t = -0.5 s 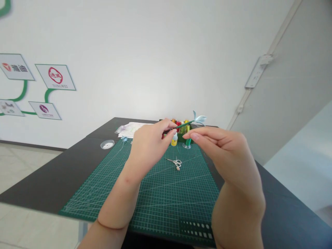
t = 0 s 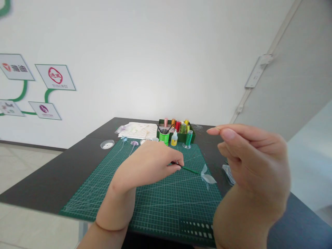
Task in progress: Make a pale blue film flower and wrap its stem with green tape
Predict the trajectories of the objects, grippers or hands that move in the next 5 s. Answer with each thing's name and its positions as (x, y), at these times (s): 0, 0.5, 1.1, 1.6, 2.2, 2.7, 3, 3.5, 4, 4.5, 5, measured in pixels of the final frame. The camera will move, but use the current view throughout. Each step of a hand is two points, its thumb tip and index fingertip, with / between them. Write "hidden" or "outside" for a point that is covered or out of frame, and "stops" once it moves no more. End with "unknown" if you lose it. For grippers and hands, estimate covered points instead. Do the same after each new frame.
pale blue flower with green-wrapped stem: (189, 170) (200, 185) (206, 180) (186, 134) (168, 111) (181, 139) (191, 156) (195, 163) (198, 163) (200, 153) (186, 119)
left hand: (175, 164)/(179, 170) (182, 179)/(185, 183) (179, 178)/(182, 179) (168, 144)/(169, 143) (160, 123)/(163, 117) (171, 142)/(174, 144) (178, 155)/(180, 160) (181, 163)/(181, 166) (178, 164)/(179, 166) (181, 156)/(182, 153) (174, 133)/(175, 131)
right hand: (218, 129)/(211, 132) (208, 119)/(200, 119) (191, 122)/(185, 123) (176, 137)/(175, 143) (184, 150)/(183, 157) (207, 156)/(194, 156) (217, 124)/(198, 126) (212, 115)/(190, 121) (217, 108)/(182, 130) (213, 112)/(180, 135) (223, 107)/(191, 133)

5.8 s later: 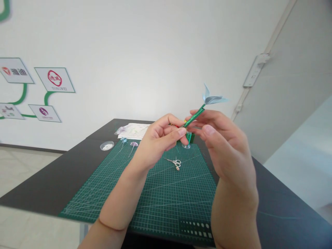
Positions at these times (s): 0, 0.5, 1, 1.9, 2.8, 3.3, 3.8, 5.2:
pale blue flower with green-wrapped stem: (193, 118) (200, 117) (199, 118) (196, 116) (198, 167) (204, 176) (205, 155) (190, 155)
left hand: (187, 129)/(182, 130) (195, 130)/(190, 129) (195, 129)/(190, 131) (189, 127)/(186, 127) (183, 164)/(183, 168) (186, 173)/(185, 176) (183, 157)/(182, 157) (177, 154)/(177, 156)
right hand: (200, 125)/(193, 115) (200, 117)/(193, 119) (200, 117)/(192, 119) (191, 124)/(187, 124) (207, 129)/(205, 127) (203, 123)/(198, 122) (186, 132)/(184, 134) (201, 143)/(200, 141)

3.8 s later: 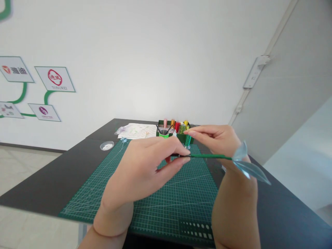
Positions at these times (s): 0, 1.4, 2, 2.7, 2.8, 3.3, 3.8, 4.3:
pale blue flower with green-wrapped stem: (206, 156) (191, 156) (200, 174) (195, 143) (188, 129) (188, 120) (193, 122) (194, 115)
left hand: (184, 158)/(183, 158) (177, 155)/(178, 157) (181, 170)/(180, 172) (173, 146)/(174, 148) (170, 137)/(171, 138) (173, 130)/(177, 125) (179, 131)/(183, 126) (183, 127)/(185, 122)
right hand: (187, 133)/(185, 135) (202, 145)/(201, 142) (196, 131)/(190, 130) (184, 144)/(179, 146) (185, 147)/(179, 148) (192, 143)/(188, 149) (198, 128)/(191, 122) (182, 123)/(180, 120)

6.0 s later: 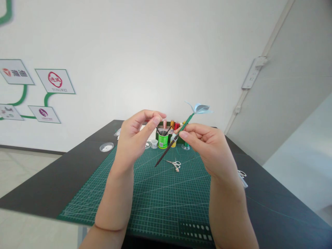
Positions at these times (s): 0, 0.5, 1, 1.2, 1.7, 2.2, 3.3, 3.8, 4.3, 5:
pale blue flower with green-wrapped stem: (185, 125) (185, 126) (185, 126) (183, 127) (184, 125) (188, 122) (191, 123) (179, 119) (193, 158) (202, 168)
left hand: (160, 117)/(163, 123) (146, 112)/(150, 114) (142, 111)/(148, 116) (179, 133)/(181, 123) (178, 128)/(181, 129) (173, 131)/(176, 139) (183, 133)/(190, 151) (172, 129)/(173, 131) (181, 157)/(180, 164) (185, 166)/(186, 168)
right hand: (179, 132)/(180, 140) (180, 133)/(181, 140) (180, 133)/(180, 141) (177, 136)/(178, 142) (180, 133)/(179, 138) (183, 131)/(180, 135) (184, 130)/(182, 135) (185, 144)/(178, 150) (199, 137)/(193, 134) (191, 127)/(187, 125)

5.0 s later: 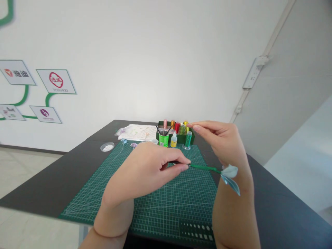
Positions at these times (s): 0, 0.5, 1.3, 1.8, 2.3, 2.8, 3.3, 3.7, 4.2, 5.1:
pale blue flower with green-wrapped stem: (202, 167) (198, 136) (184, 118) (192, 120) (184, 126) (193, 171) (197, 173) (200, 180) (205, 184) (205, 162)
left hand: (185, 165)/(186, 168) (178, 145)/(181, 139) (172, 127)/(179, 125) (179, 131)/(187, 125) (172, 133)/(177, 135) (175, 169)/(177, 175) (178, 171)/(179, 179) (184, 174)/(184, 187) (188, 177)/(187, 193) (180, 163)/(182, 165)
right hand: (192, 126)/(187, 125) (183, 135)/(177, 137) (186, 125)/(178, 123) (184, 127)/(179, 132) (185, 143)/(176, 143) (201, 134)/(196, 129) (193, 125)/(189, 121) (200, 127)/(196, 123) (202, 126)/(198, 122) (185, 138)/(180, 139)

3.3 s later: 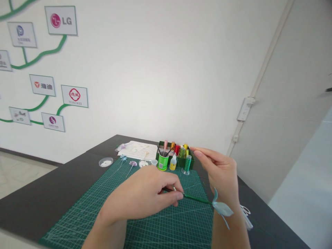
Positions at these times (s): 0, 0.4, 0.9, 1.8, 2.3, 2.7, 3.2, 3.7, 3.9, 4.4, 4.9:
pale blue flower with green-wrapped stem: (196, 199) (198, 207) (203, 211) (202, 187) (192, 159) (185, 146) (199, 151) (203, 152) (202, 152) (208, 151) (202, 151)
left hand: (178, 195)/(179, 204) (184, 198)/(183, 213) (187, 201)/(187, 219) (181, 185)/(183, 187) (173, 166)/(181, 160) (175, 155)/(181, 151) (188, 160)/(192, 158) (191, 160)/(190, 159) (188, 158)/(189, 160) (187, 161)/(185, 166) (189, 158)/(188, 173)
right hand: (193, 152)/(190, 147) (199, 154)/(196, 150) (200, 153)/(197, 150) (186, 163)/(181, 162) (186, 177)/(182, 179) (197, 146)/(200, 148) (190, 154)/(184, 151) (193, 153)/(191, 157) (193, 154)/(192, 160) (198, 152)/(195, 157) (193, 153)/(189, 157)

